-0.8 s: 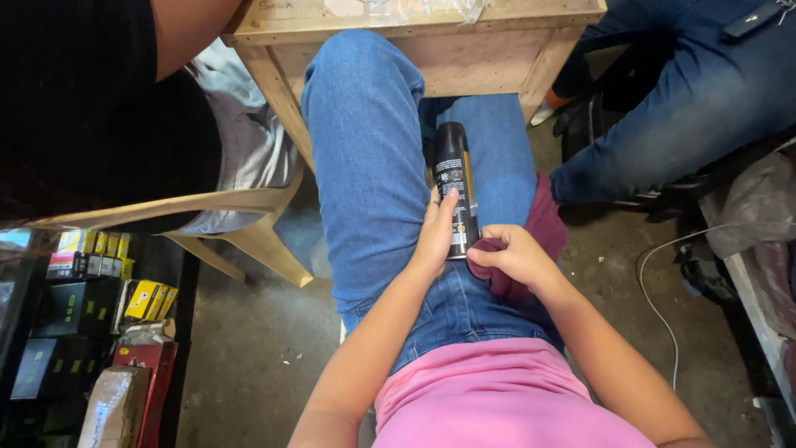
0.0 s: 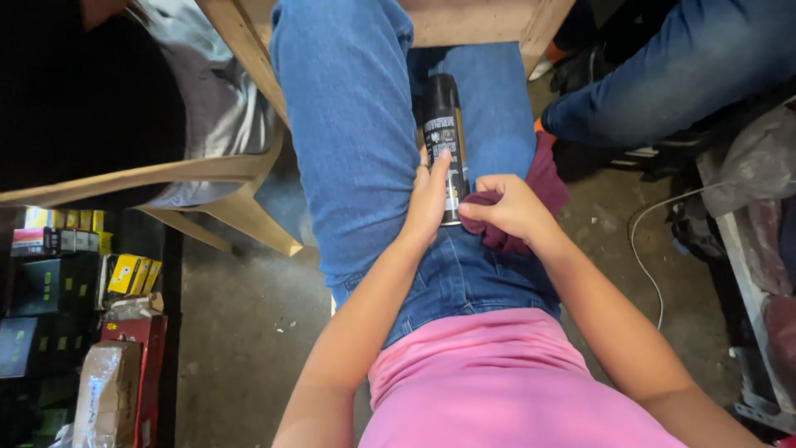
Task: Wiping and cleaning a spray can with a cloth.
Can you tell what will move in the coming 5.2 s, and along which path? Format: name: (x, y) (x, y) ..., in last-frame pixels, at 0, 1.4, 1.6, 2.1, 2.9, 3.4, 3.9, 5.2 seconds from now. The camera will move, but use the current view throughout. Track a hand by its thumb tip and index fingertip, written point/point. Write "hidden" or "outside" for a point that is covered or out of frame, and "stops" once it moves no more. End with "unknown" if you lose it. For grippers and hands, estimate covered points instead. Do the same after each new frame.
black and gold spray can: (444, 149) (451, 149) (450, 148) (452, 154) (457, 162) (454, 157) (454, 151) (456, 160)
left hand: (454, 146)/(434, 139) (441, 155)/(450, 148) (433, 154)/(449, 151) (436, 158)/(460, 163) (429, 152)/(480, 175) (427, 146)/(476, 169) (444, 148)/(459, 151) (429, 149)/(462, 165)
right hand: (452, 218)/(475, 217) (449, 241)/(472, 211) (450, 239)/(466, 226) (461, 237)/(460, 224) (466, 245)/(467, 237) (455, 238)/(468, 232) (453, 231)/(459, 219) (456, 245)/(472, 231)

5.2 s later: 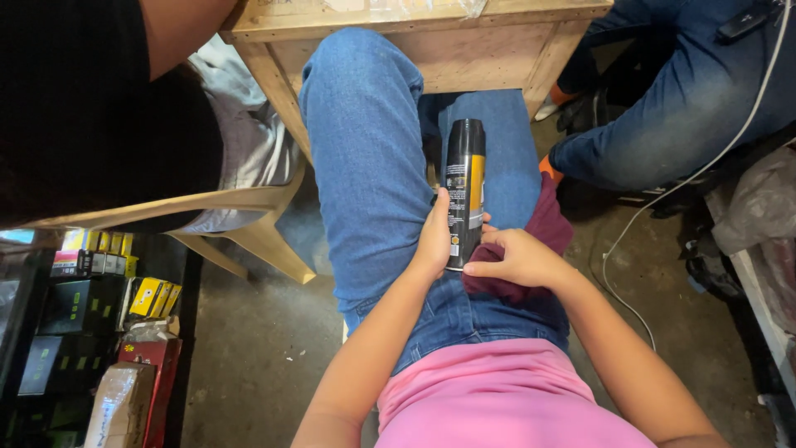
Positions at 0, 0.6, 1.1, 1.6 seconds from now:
right hand: (465, 275)/(481, 262) (451, 269)/(474, 260) (450, 267)/(478, 260) (460, 265)/(476, 252)

